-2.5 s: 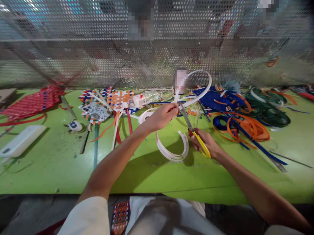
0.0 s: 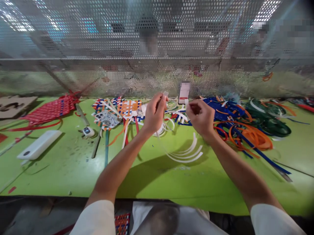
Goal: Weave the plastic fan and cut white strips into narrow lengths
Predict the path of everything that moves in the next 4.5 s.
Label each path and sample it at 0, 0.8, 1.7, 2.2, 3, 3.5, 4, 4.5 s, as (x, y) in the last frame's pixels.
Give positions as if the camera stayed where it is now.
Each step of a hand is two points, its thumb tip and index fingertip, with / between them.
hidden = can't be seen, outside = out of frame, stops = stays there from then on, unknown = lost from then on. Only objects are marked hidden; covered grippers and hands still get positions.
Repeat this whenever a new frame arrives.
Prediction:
bunch of cut white strips: hidden (182, 155) (175, 167) (179, 171) (176, 167) (172, 177) (175, 166) (175, 175)
roll of white plastic strap: (161, 129) (155, 126) stops
right hand: (186, 107)/(185, 109) (173, 113)/(177, 109) (182, 109)/(181, 109) (180, 117)/(176, 116) (186, 107)/(187, 104) (186, 106)/(186, 104) (188, 108)/(189, 107) (187, 109)/(189, 109)

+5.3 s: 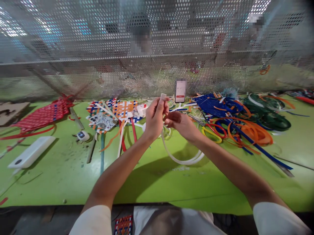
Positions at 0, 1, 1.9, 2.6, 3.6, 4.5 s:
bunch of cut white strips: (172, 155) (171, 146) (122, 111) (125, 110) (143, 103) (136, 124)
roll of white plastic strap: (146, 128) (146, 128) (146, 128) (146, 128) (146, 128) (161, 134)
folded red plastic strip: (130, 137) (130, 137) (130, 137) (130, 137) (130, 137) (153, 147)
left hand: (167, 97)/(170, 103) (142, 87)/(143, 89) (65, 86)/(63, 82) (72, 97)/(73, 92) (96, 89)/(84, 75) (168, 116)/(172, 113)
right hand: (164, 119)/(168, 117) (158, 133)/(159, 138) (171, 128)/(173, 132) (173, 122)/(167, 120) (175, 121)/(176, 127) (180, 112)/(176, 111)

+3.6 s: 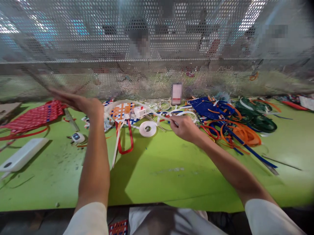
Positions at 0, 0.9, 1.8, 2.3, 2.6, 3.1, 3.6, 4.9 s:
yellow-handled scissors: (198, 140) (198, 140) (198, 140) (198, 140) (198, 140) (202, 133) (203, 131) (194, 141)
bunch of cut white strips: (140, 106) (133, 127) (143, 168) (144, 169) (149, 167) (155, 164) (156, 168) (159, 163)
roll of white plastic strap: (148, 129) (157, 136) (174, 119) (146, 127) (146, 128) (149, 123) (151, 121) (147, 128)
folded red plastic strip: (126, 140) (149, 149) (156, 161) (159, 161) (160, 162) (168, 165) (169, 159) (169, 159)
left hand: (94, 92)/(83, 79) (164, 118)/(168, 116) (171, 122)/(169, 126) (171, 121)/(170, 126) (175, 117)/(172, 123) (171, 109)/(169, 114) (169, 103)/(167, 109) (171, 117)/(172, 122)
right hand: (171, 124)/(172, 129) (175, 115)/(171, 114) (176, 120)/(170, 118) (177, 118)/(170, 118) (177, 114)/(175, 110) (202, 133)/(208, 132) (203, 137)/(208, 137) (191, 144)/(192, 148)

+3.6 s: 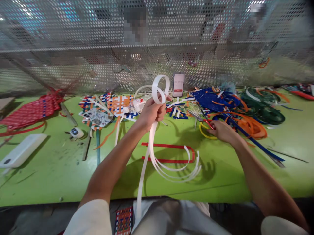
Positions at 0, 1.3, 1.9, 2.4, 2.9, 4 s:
yellow-handled scissors: (206, 125) (197, 134) (196, 135) (195, 136) (194, 137) (194, 138)
bunch of cut white strips: (158, 163) (161, 157) (161, 156) (161, 155) stops
roll of white plastic strap: (152, 114) (147, 121) stops
left hand: (171, 94)/(169, 101) (173, 110)/(174, 116) (173, 110)/(174, 117) (173, 111)/(173, 118) (174, 109)/(172, 117) (176, 112)/(175, 105)
right hand: (206, 131)/(211, 131) (194, 138)/(194, 141) (193, 139)/(194, 142) (187, 140)/(196, 147) (186, 138)/(197, 148) (184, 138)/(193, 148)

